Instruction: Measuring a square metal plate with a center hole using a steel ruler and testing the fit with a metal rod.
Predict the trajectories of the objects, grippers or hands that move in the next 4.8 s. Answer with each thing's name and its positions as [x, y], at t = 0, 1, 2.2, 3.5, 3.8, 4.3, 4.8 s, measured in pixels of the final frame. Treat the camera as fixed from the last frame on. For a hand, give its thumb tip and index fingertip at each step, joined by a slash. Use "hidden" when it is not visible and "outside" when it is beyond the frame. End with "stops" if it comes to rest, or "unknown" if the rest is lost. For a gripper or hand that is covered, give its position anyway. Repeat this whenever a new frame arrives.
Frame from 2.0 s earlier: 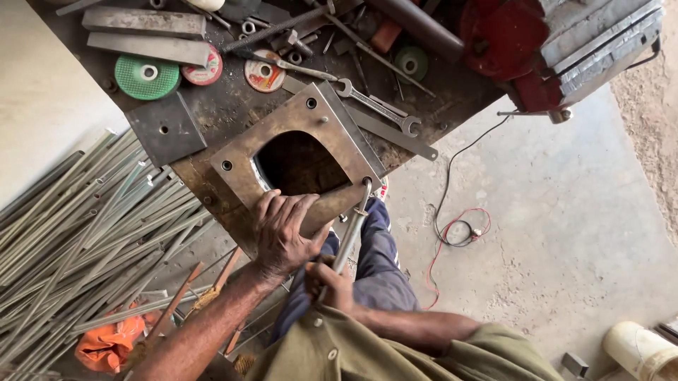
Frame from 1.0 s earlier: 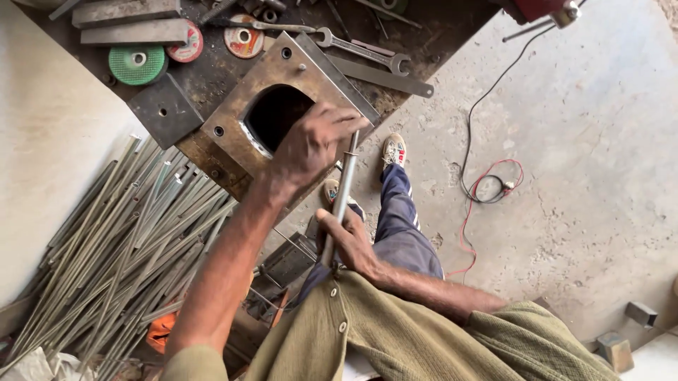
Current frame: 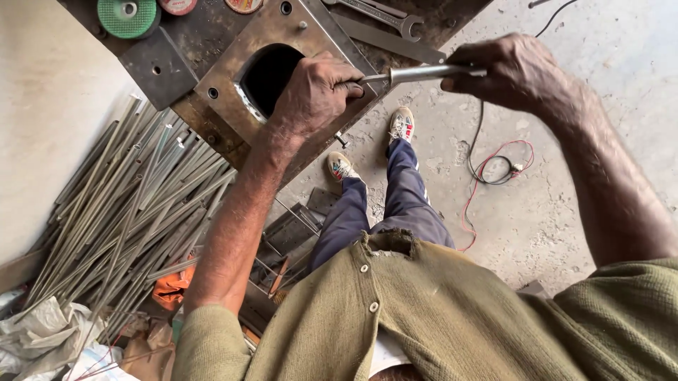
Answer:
square metal plate with center hole: [281, 85] [285, 85] [297, 86] [280, 90] [281, 88] [284, 96] [279, 79]
hex key with steel pipe handle: [422, 74] [429, 74] [440, 109] [398, 155] [366, 166] [339, 166] [340, 157]
left hand: [361, 84]/[364, 80] [350, 98]/[359, 89] [371, 121]/[330, 120] [327, 144]/[302, 121] [329, 143]/[304, 120] [330, 151]/[303, 124] [325, 96]/[326, 71]
right hand: [449, 85]/[452, 67] [449, 84]/[455, 62] [447, 127]/[478, 126] [390, 182]/[397, 189] [343, 184]/[352, 204] [316, 182]/[318, 197] [315, 165]/[319, 192]

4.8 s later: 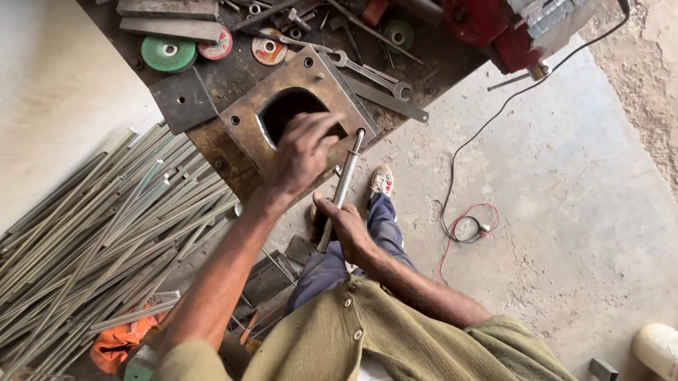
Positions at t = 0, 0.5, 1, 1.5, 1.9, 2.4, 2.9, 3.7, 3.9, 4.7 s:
hex key with steel pipe handle: [341, 190] [340, 189] [403, 121] [404, 127] [410, 121] [412, 119] [414, 125] [402, 150] [411, 156] [409, 172]
left hand: [335, 137]/[338, 117] [352, 120]/[367, 125] [349, 119]/[361, 115] [354, 126]/[357, 126] [351, 129]/[359, 126] [345, 161]/[311, 123] [345, 162]/[311, 155] [344, 162]/[313, 153] [345, 166]/[315, 149] [340, 173]/[318, 149]
right hand: [318, 196]/[319, 221] [321, 208]/[316, 220] [422, 133]/[422, 120] [423, 136]/[420, 118] [425, 131]/[421, 112] [428, 128]/[433, 113] [420, 133]/[442, 123] [408, 165]/[434, 169] [412, 175]/[442, 179] [413, 199]/[441, 208]

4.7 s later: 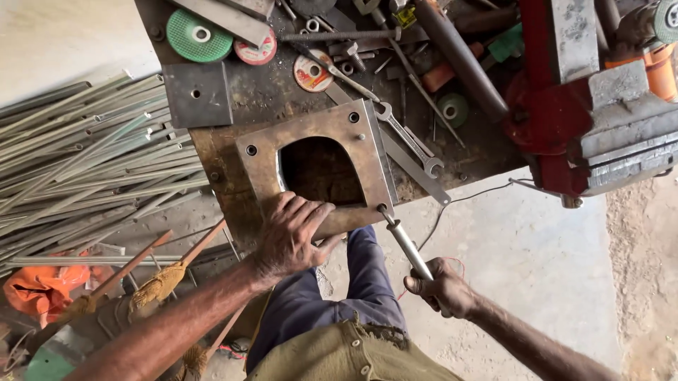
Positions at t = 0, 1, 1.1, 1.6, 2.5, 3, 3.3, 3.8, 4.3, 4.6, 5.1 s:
square metal plate with center hole: [316, 173] [315, 179] [316, 179] [321, 163] [320, 173] [319, 165] [325, 170] [326, 167] [328, 169] [329, 168] [337, 173]
hex key with steel pipe handle: [409, 250] [385, 270] [384, 271] [394, 234] [403, 258] [448, 200] [448, 128] [436, 115] stops
left hand: [342, 239]/[327, 205] [342, 242]/[327, 211] [341, 244]/[326, 211] [348, 235]/[330, 202] [311, 205]/[289, 165] [268, 192]/[236, 174] [271, 193]/[243, 175] [270, 187]/[247, 169] [270, 189]/[248, 172] [267, 187]/[248, 168] [269, 186]/[246, 165]
right hand: [405, 282]/[429, 299] [363, 297]/[379, 317] [363, 296]/[379, 316] [374, 263]/[407, 241] [381, 219]/[397, 215] [420, 166]/[433, 158] [412, 111]/[416, 109] [403, 233]/[398, 227] [346, 233]/[341, 233] [347, 227]/[347, 230] [360, 186]/[363, 163]

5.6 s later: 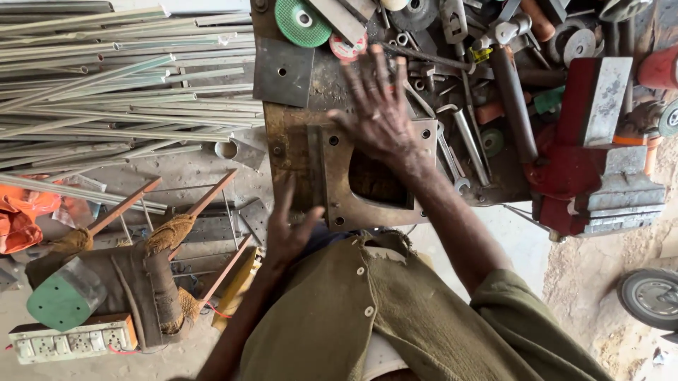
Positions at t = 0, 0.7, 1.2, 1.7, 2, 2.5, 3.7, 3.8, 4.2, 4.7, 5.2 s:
square metal plate with center hole: [378, 176] [378, 176] [367, 170] [358, 162] [358, 160] [359, 164] [361, 167] [361, 168] [367, 173] [367, 176] [369, 169]
left hand: [320, 210]/[291, 172] [257, 209]/[228, 188] [305, 160]/[267, 129] [350, 162]/[330, 126] [347, 171]/[332, 128] [351, 163]/[334, 125] [343, 180]/[305, 156] [335, 177]/[304, 155] [335, 171]/[320, 149] [334, 169]/[318, 148] [334, 173]/[315, 151]
right hand: [330, 114]/[351, 59] [289, 218]/[275, 167] [324, 260]/[328, 199] [363, 263]/[370, 208] [380, 257]/[391, 210] [386, 241]/[395, 201] [419, 181]/[428, 164] [423, 171]/[442, 145] [425, 166]/[442, 126] [426, 159]/[439, 130] [425, 158]/[428, 150]

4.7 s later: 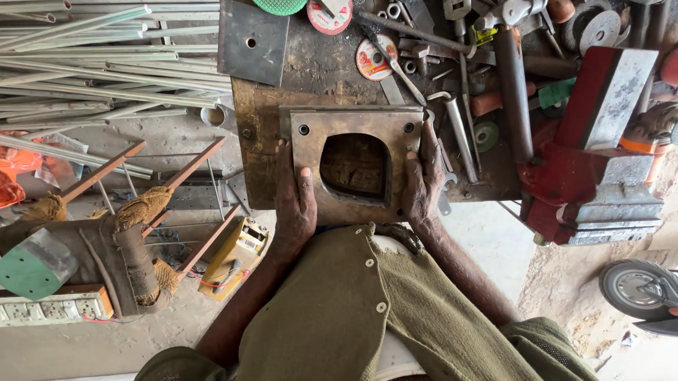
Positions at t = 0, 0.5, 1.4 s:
left hand: [305, 170]/[290, 143] [306, 173]/[286, 147] [278, 274]/[256, 261]
right hand: [413, 156]/[429, 124] [409, 159]/[413, 149] [418, 155]/[425, 147]

